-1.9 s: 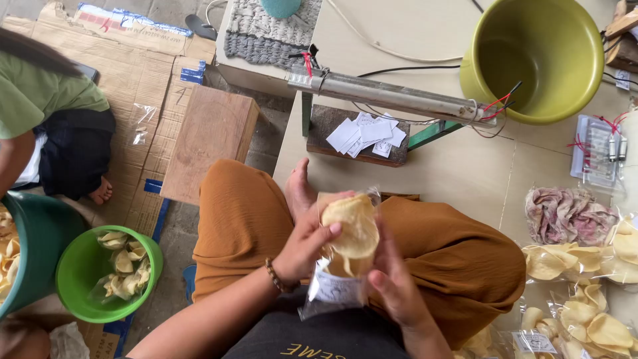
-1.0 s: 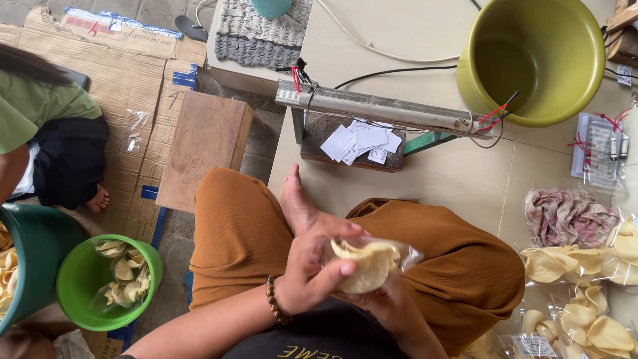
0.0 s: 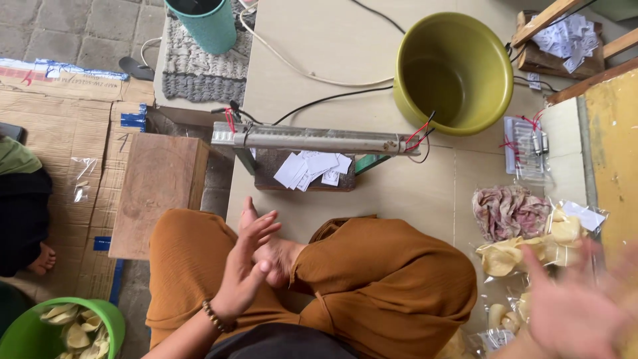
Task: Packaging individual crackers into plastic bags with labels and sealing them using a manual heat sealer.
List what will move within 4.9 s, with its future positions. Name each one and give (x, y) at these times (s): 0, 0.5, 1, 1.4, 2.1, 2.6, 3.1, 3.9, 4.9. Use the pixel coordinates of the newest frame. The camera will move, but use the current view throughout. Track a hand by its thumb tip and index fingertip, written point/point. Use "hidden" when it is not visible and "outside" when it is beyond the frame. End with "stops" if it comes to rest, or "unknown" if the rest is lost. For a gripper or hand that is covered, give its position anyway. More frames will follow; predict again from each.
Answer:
olive green plastic basin: (454, 74) (450, 71) (362, 15) outside (77, 232) (91, 223) (94, 225) stops
bright green plastic basin: (62, 334) (62, 334) (62, 334) (62, 334) (62, 334) (62, 334) (62, 334) outside outside
left hand: (266, 264)/(271, 223) (173, 269)/(164, 246) (10, 222)/(19, 141) outside (108, 264)/(112, 263) (122, 260)/(123, 269) (113, 263)/(113, 265) outside outside
right hand: (622, 334)/(635, 254) (425, 127)/(439, 118) (414, 114)/(416, 79) (141, 289)/(66, 280) (288, 285)/(280, 263) (287, 283)/(279, 265) (288, 282)/(280, 266) (490, 259)/(490, 248) (502, 241)/(500, 230)

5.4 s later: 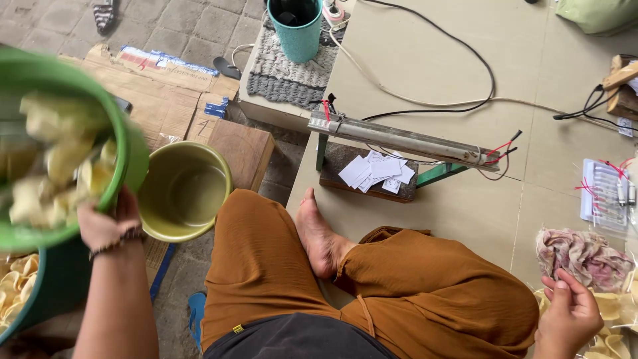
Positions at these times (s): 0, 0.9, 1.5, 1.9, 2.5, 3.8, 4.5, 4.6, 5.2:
bright green plastic basin: (55, 150) outside (590, 215) (556, 177) (549, 160) stops
clear bag of crackers: hidden outside (599, 259) (563, 215) (554, 200) (356, 318) (323, 269) (318, 270) (314, 249)
left hand: (129, 210)/(101, 194) (536, 135)/(522, 118) (390, 267)/(392, 252) (291, 236)/(290, 224) (292, 236)/(291, 222) (362, 327)/(379, 283) (317, 238)/(331, 238) (309, 231)/(327, 233) (312, 230)/(318, 203)
right hand: (563, 283)/(561, 272) outside (581, 285)/(618, 292) (551, 236)/(571, 232) (581, 216)/(615, 206) (393, 316)/(410, 321) (384, 194)/(383, 190) (377, 185)/(380, 176) (395, 176)/(395, 181)

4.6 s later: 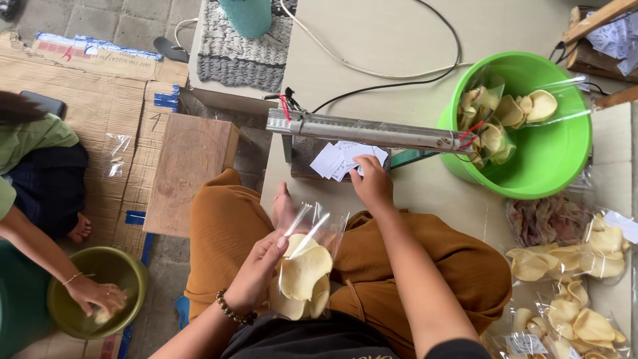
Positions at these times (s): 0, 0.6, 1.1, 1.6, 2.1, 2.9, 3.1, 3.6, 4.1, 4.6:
clear bag of crackers: (302, 273) (295, 253) (337, 242) (347, 244) (350, 254) (342, 265) (344, 271) (338, 274) (347, 264) (349, 258)
white printed paper label: hidden hidden (427, 195) (406, 213) (377, 257) (374, 260) (363, 266) (355, 284) (352, 283) (353, 274)
left hand: (286, 241)/(306, 238) (289, 243)/(292, 209) (331, 258)/(329, 212) (342, 264)/(343, 215) (353, 272)/(354, 221) (353, 264)/(358, 227) (356, 270)/(362, 235) (350, 276)/(359, 236) (350, 267)/(357, 244) (341, 254)/(352, 214)
right hand: (352, 171)/(354, 162) (370, 160)/(370, 165) (437, 200)/(447, 190) (413, 208)/(412, 201) (375, 243)/(373, 244) (380, 257)/(370, 238) (377, 264)/(374, 242) (361, 271)/(367, 264) (373, 263)/(375, 256) (395, 237)/(387, 228)

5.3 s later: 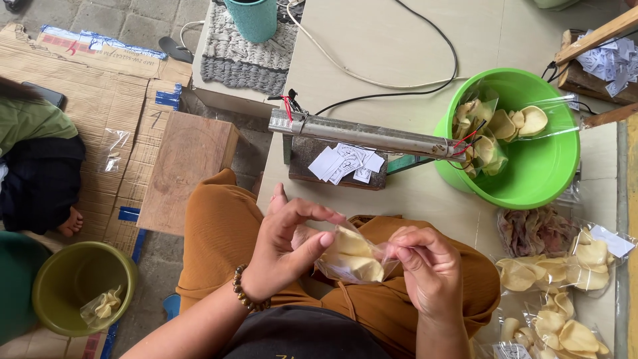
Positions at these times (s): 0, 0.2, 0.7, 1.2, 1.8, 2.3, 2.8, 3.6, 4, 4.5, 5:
clear bag of crackers: (349, 256) (349, 250) (337, 254) (346, 239) (358, 212) (358, 196) stops
white printed paper label: (340, 270) (338, 270) (332, 269) (344, 247) (357, 225) (363, 193) stops
left hand: (333, 235)/(330, 224) (336, 241)/(335, 242) (310, 228)/(308, 236) (312, 237)/(313, 231) (330, 188)/(330, 193) (335, 146)/(335, 149) (331, 141)/(331, 145) (330, 147)/(330, 149) (331, 142)/(331, 145) stops
right hand: (398, 250)/(398, 246) (401, 257)/(401, 254) (397, 250)/(403, 254) (388, 260)/(397, 262) (407, 198)/(406, 193) (400, 158)/(401, 159) stops

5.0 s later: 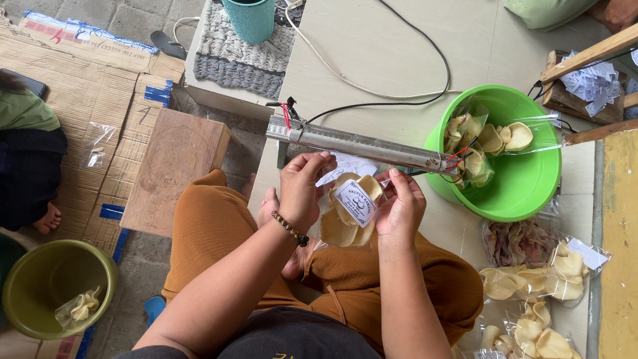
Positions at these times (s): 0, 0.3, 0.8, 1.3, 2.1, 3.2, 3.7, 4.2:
clear bag of crackers: (350, 208) (350, 208) (341, 216) (320, 249) (342, 265) (342, 293) (354, 293) hidden
white printed paper label: (356, 202) (355, 202) (346, 214) (317, 262) (334, 282) hidden hidden hidden
left hand: (329, 153)/(328, 157) (327, 153)/(327, 157) (318, 165)/(319, 166) (303, 216)/(304, 218) (305, 232)/(307, 231) (370, 298)/(354, 282) (386, 297)/(426, 309) (333, 273)/(338, 233)
right hand: (392, 172)/(393, 172) (391, 169)/(393, 170) (388, 180)/(387, 180) (376, 235)/(372, 227) (370, 288)/(353, 245) (324, 335)/(324, 310) (421, 330)/(397, 305) (634, 281)/(635, 242)

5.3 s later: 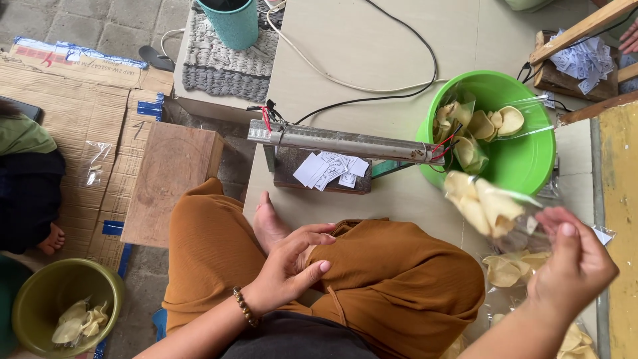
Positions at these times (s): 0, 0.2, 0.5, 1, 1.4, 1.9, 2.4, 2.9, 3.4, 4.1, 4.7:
clear bag of crackers: (485, 204) (444, 237) (327, 282) (280, 271) (272, 258) (270, 258) (267, 264) (272, 270) (274, 273) (283, 274) (295, 266)
white printed paper label: hidden hidden hidden hidden hidden hidden hidden hidden hidden (336, 197) (367, 203)
left hand: (328, 263)/(333, 243) (338, 289)/(340, 244) (333, 302)/(337, 258) (290, 293)/(293, 251) (281, 282)/(287, 240) (282, 283)/(287, 240) (278, 290)/(283, 247) (282, 293)/(289, 248) (285, 296)/(292, 254) (293, 294)/(301, 249) (299, 288)/(302, 241)
right hand: (561, 226)/(559, 212) (522, 246)/(519, 233) (363, 258)/(347, 254) (303, 180)/(314, 155) (303, 184)/(310, 165) (307, 181)/(313, 173) (314, 176)/(316, 177) (319, 181)/(321, 183) (323, 179)/(325, 179) (346, 195)/(348, 190) (379, 205)/(389, 190)

